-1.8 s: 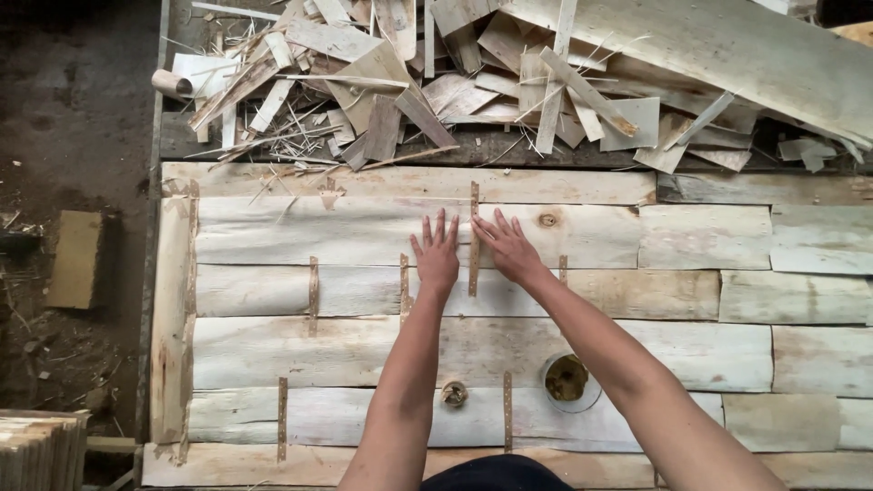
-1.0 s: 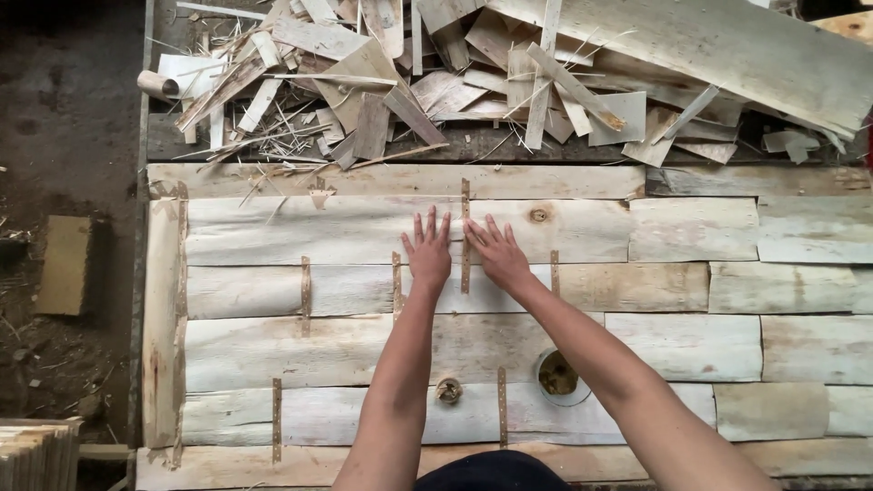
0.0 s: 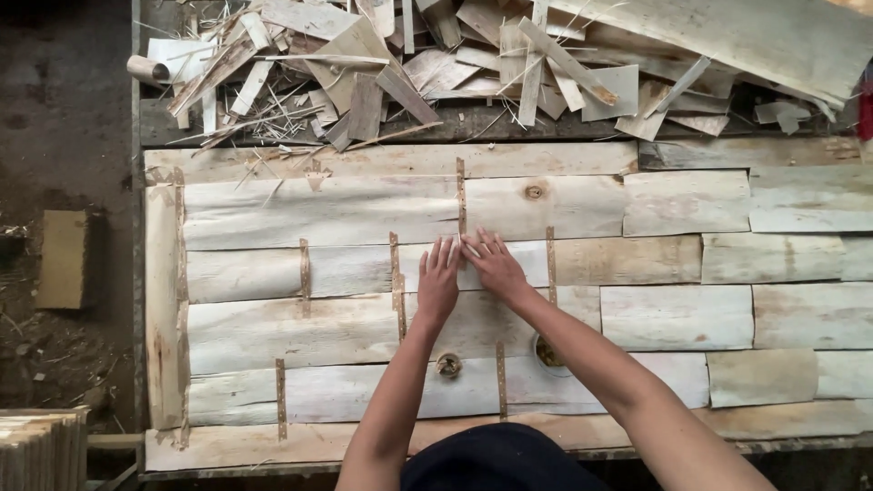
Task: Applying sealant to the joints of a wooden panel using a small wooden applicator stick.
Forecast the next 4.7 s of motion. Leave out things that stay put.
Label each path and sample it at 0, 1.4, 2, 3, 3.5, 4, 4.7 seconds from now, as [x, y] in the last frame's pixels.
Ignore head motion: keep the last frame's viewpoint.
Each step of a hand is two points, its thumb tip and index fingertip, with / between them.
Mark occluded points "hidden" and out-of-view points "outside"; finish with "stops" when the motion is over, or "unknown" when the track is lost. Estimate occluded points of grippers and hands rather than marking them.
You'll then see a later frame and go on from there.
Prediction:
clear cup with brownish contents: [551, 353] [551, 353] [551, 353] [564, 356] [552, 403] [614, 389] [640, 373]
small roll of brown tape: [449, 366] [449, 366] [449, 366] [452, 359] [474, 383] [534, 376] [552, 368]
left hand: [449, 276]/[459, 247] [457, 293]/[463, 266] [435, 338]/[442, 332] [459, 381]/[458, 356] [479, 401]/[483, 383] [550, 390]/[545, 376] [571, 384]/[566, 363]
right hand: [481, 261]/[457, 244] [449, 208]/[450, 181] [481, 287]/[482, 284] [584, 372]/[582, 365] [560, 423]/[560, 413] [639, 397]/[630, 390] [662, 375]/[656, 367]

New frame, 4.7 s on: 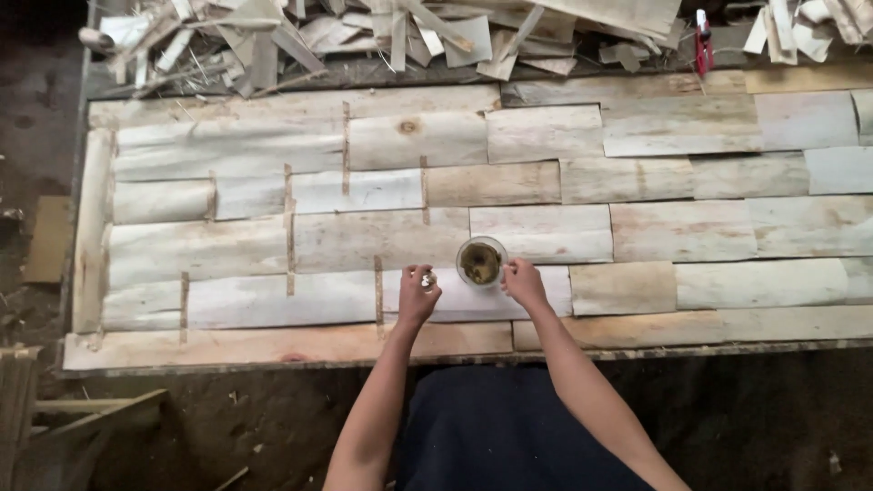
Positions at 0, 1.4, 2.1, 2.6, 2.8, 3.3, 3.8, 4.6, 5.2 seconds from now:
clear cup with brownish contents: [480, 262] [470, 256] [453, 268] [443, 270] stops
small roll of brown tape: [427, 280] [432, 265] [410, 250] [422, 255] [426, 255] [438, 268] [450, 276] [437, 279] [431, 277]
left hand: [435, 287]/[430, 267] [441, 268]/[435, 250] [405, 241]/[406, 233] [433, 258]/[425, 230] [435, 260]/[428, 232] [447, 278]/[442, 251] [463, 271]/[463, 267] [449, 271]/[449, 280] [445, 269]/[447, 275]
right hand: [504, 267]/[507, 266] [490, 249]/[493, 259] [474, 270]/[477, 283] [446, 252]/[448, 229] [431, 262]/[429, 233] [442, 272]/[448, 265] [457, 268]/[467, 255] [470, 252]/[478, 240] [493, 240]/[503, 230]

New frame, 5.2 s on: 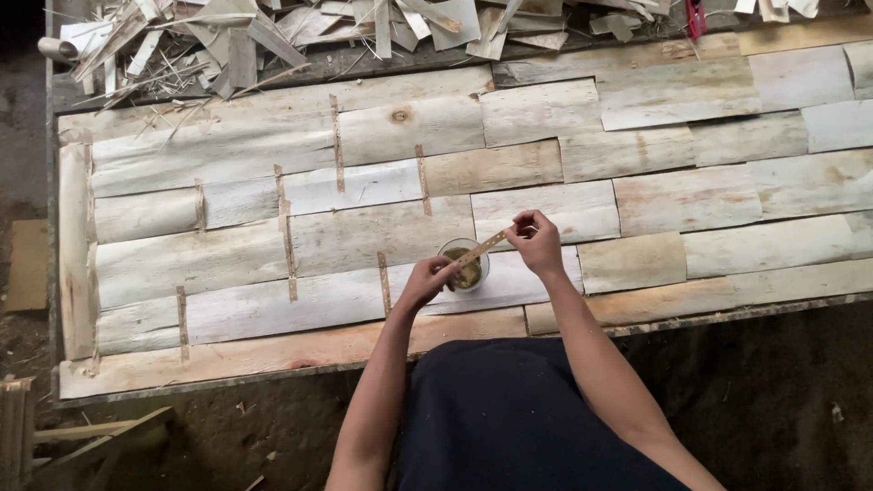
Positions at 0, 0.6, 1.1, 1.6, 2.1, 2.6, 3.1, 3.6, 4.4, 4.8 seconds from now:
small roll of brown tape: [443, 273] [430, 268] [437, 263] [438, 260] [442, 259] [442, 258] [439, 255] [418, 243] [386, 251] [384, 252]
perforated brown tape strip: [480, 250] [479, 242] hidden hidden hidden hidden hidden [451, 219] [483, 215] [416, 231]
left hand: [460, 264]/[461, 270] [446, 262]/[447, 263] [456, 262]/[456, 260] [452, 260]/[454, 253] [450, 257]/[453, 256] [460, 257]/[457, 251] [454, 250]/[455, 245] [406, 231]/[434, 234] [390, 260]/[366, 241] [415, 285]/[418, 281]
right hand: [506, 230]/[515, 219] [522, 219]/[530, 211] [459, 255]/[455, 239] [460, 254]/[464, 250] [456, 258]/[456, 251] [458, 259]/[457, 252] [455, 254]/[454, 252] [465, 231]/[468, 226] [481, 217]/[489, 211] [461, 253]/[469, 243]

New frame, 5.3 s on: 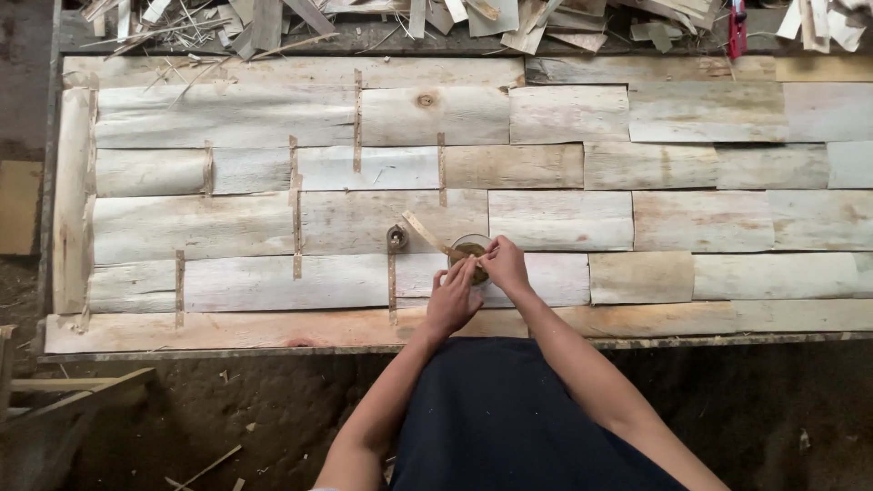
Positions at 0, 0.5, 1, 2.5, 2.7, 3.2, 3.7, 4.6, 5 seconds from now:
clear cup with brownish contents: [471, 259] [471, 259] [471, 259] [471, 259] [471, 259] [471, 259] [444, 262] [407, 275] [407, 275]
perforated brown tape strip: [431, 237] [434, 239] [434, 240] [442, 247] [457, 265] [503, 263] [587, 200] [536, 271] [525, 263]
left hand: [474, 295]/[476, 259] [473, 295]/[473, 256] [473, 297]/[477, 260] [475, 288]/[481, 267] [475, 289]/[479, 268] [475, 291]/[481, 265] [458, 288]/[448, 265] [487, 267]/[484, 243] [512, 273]/[513, 246]
right hand: [484, 258]/[486, 254] [481, 262]/[484, 269] [478, 265]/[484, 278] [489, 267]/[487, 279] [493, 270]/[493, 275] [537, 263]/[536, 264] [600, 201]/[596, 202] [549, 242]/[551, 261] [551, 243]/[554, 262]

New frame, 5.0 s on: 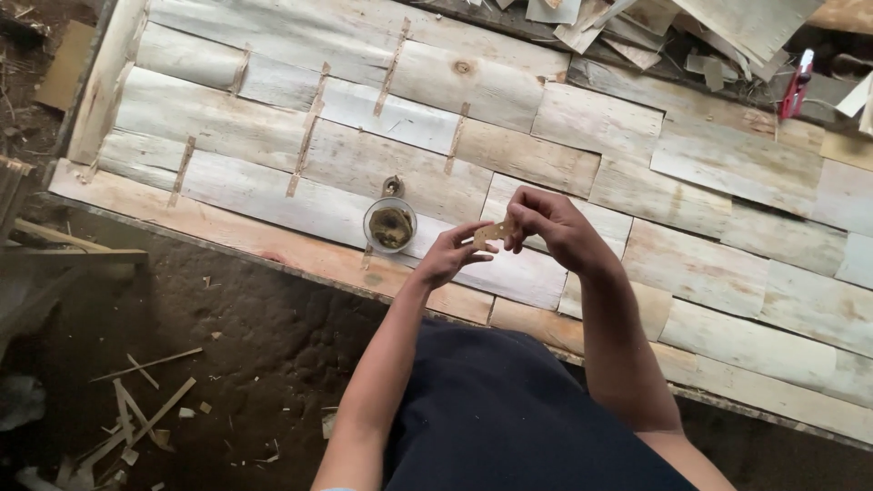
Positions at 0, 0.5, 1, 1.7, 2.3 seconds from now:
perforated brown tape strip: [491, 233] [494, 223] [495, 208] [484, 205] [486, 208]
left hand: [483, 247]/[492, 222] [460, 243]/[451, 213] [461, 256]/[445, 238] [471, 254]/[458, 253] [474, 252]/[462, 251]
right hand: [510, 208]/[508, 228] [532, 203]/[536, 209] [527, 163]/[537, 162] [497, 162]/[505, 152] [499, 160]/[507, 153]

